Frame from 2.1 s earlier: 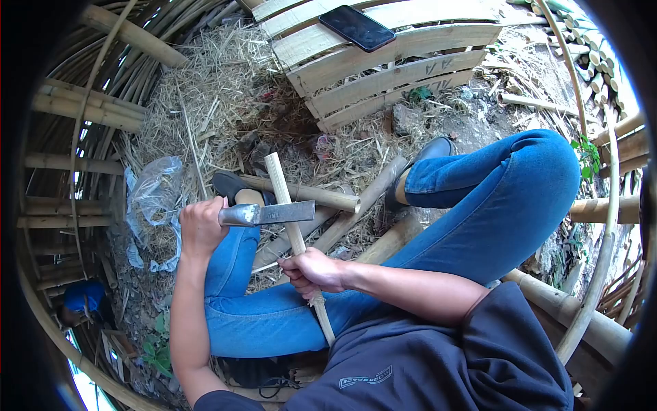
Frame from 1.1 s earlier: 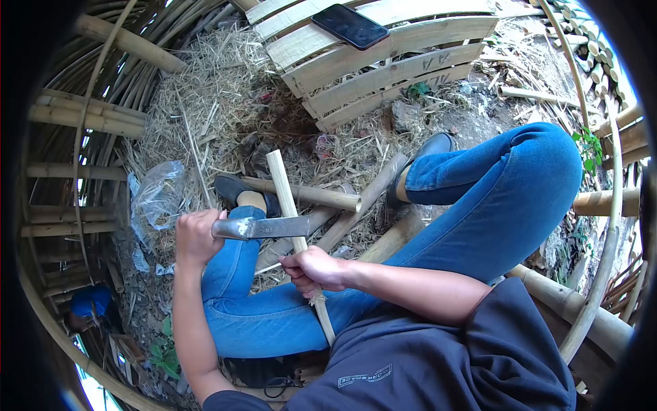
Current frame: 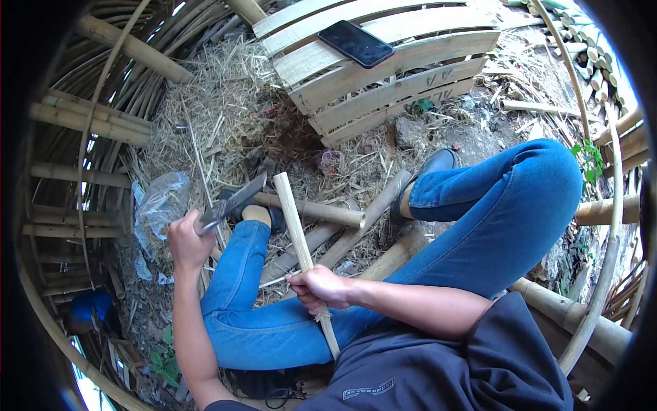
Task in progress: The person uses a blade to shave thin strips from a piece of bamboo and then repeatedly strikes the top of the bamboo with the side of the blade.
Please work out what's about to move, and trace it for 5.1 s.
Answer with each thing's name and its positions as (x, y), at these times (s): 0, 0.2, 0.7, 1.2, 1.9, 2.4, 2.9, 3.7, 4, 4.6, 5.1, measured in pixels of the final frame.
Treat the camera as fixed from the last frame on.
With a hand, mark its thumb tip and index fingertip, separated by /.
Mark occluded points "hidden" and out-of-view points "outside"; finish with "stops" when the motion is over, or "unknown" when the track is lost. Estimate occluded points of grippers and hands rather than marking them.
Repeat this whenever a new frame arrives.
broad metal knife: (227, 207) (260, 240) (280, 252) (241, 202) (269, 228) (250, 197) (266, 247) (249, 200) (262, 237) (261, 213) (259, 227)
left hand: (210, 219)/(202, 225) (236, 235)/(222, 242) (243, 244)/(236, 246) (208, 216)/(203, 220) (229, 221)/(223, 226) (213, 206)/(209, 210) (236, 233)/(221, 243) (215, 214)/(212, 212) (234, 226)/(217, 239) (225, 215)/(220, 218) (231, 230)/(215, 235)

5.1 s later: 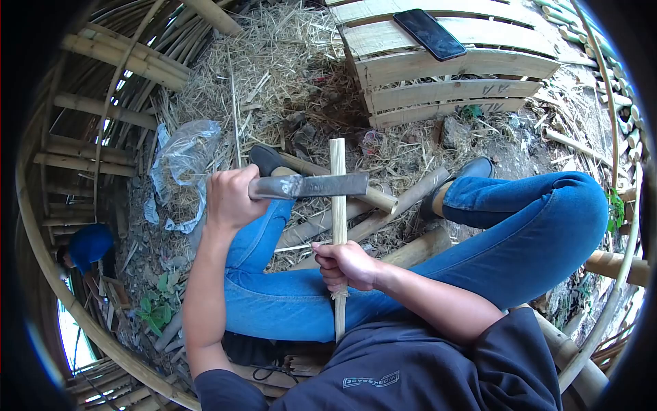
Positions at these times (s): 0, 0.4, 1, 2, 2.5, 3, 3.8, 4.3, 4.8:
broad metal knife: (301, 187) (316, 205) (306, 163) (312, 216) (257, 170) (305, 206) (296, 194) (314, 216) (303, 174)
left hand: (269, 184)/(251, 186) (286, 186)/(269, 192) (263, 163)/(259, 167) (287, 182)/(274, 191) (240, 153)/(230, 170) (276, 172)/(259, 186) (262, 179)/(240, 191) (274, 198)/(267, 203) (253, 176)/(250, 179)
right hand: (313, 244)/(336, 260) (313, 245)/(335, 262) (313, 250)/(335, 264) (314, 250)/(335, 266) (307, 252)/(326, 269) (308, 250)/(331, 268) stops

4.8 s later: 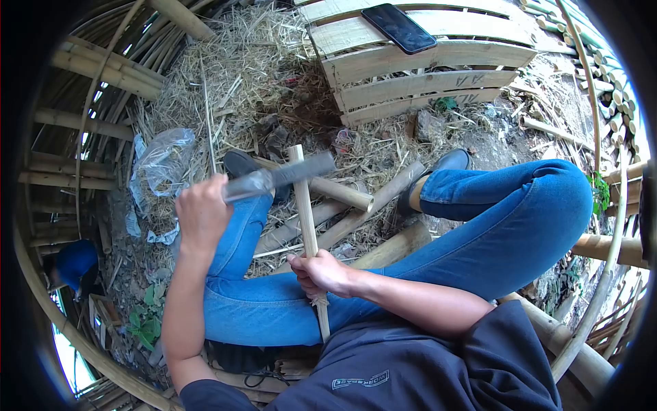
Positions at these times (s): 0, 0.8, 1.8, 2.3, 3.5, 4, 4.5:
broad metal knife: (272, 179) (274, 204) (288, 214) (264, 174) (244, 158) (241, 173) (266, 173)
left hand: (223, 184)/(220, 187) (240, 215)/(231, 193) (256, 215)/(254, 209) (228, 179)/(224, 178) (222, 164)/(212, 166) (231, 176)/(219, 184) (242, 165)/(230, 176)

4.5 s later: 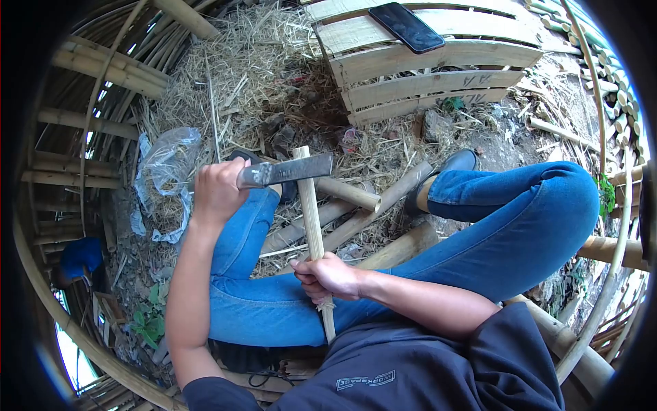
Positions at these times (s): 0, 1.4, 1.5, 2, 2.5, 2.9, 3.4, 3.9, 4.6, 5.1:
broad metal knife: (273, 173) (269, 172) (246, 151) (280, 213) (245, 157) (278, 204) (249, 161) (275, 195) (257, 151) (269, 189)
left hand: (249, 165)/(237, 176) (232, 177)/(232, 172) (214, 166)/(210, 165) (257, 197)/(243, 205) (221, 167)/(216, 167) (255, 180)/(242, 189) (226, 160)/(219, 166) (256, 174)/(241, 186) (241, 158)/(233, 168) (249, 166)/(238, 179)
right hand: (290, 259)/(315, 274) (291, 254)/(315, 272) (291, 254)/(315, 272) (290, 254)/(314, 272) (290, 261)/(313, 275) (291, 259)/(314, 274) (289, 261)/(314, 276) (290, 261)/(317, 275) (284, 275)/(315, 286) (287, 263)/(316, 277)

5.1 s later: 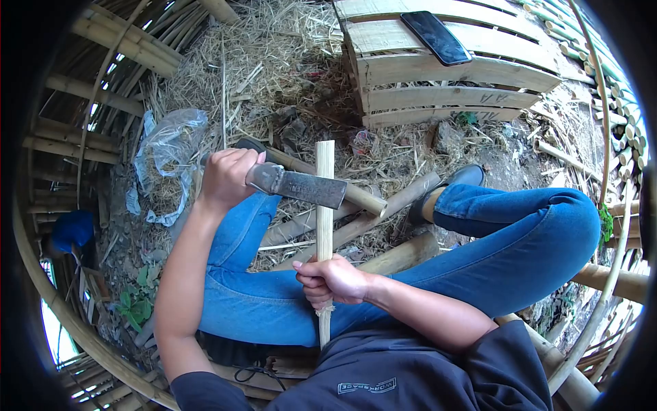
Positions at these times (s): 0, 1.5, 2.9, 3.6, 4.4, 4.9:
broad metal knife: (282, 182) (298, 213) (286, 201) (248, 155) (278, 167) (286, 199)
left hand: (264, 156)/(250, 168) (261, 194)/(258, 197) (253, 187)/(249, 189) (229, 151)/(215, 163) (248, 157)/(240, 160) (258, 180)/(249, 183)

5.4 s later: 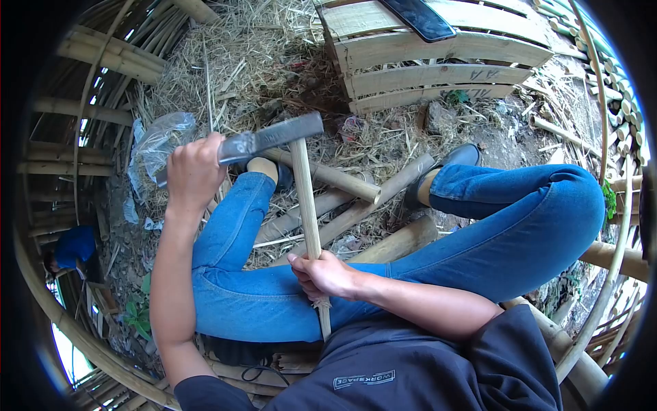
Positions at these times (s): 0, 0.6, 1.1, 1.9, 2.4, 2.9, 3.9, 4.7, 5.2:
broad metal knife: (255, 141) (283, 208) (275, 178) (280, 203) (258, 162) (240, 178) (264, 167) (249, 170) (239, 136)
left hand: (225, 144)/(214, 150) (255, 193)/(247, 194) (237, 171)/(238, 168) (243, 189)/(240, 193) (216, 167)/(216, 158) (218, 164)/(201, 177) (225, 163)/(222, 160) (225, 152)/(210, 166) (210, 148)/(202, 148)

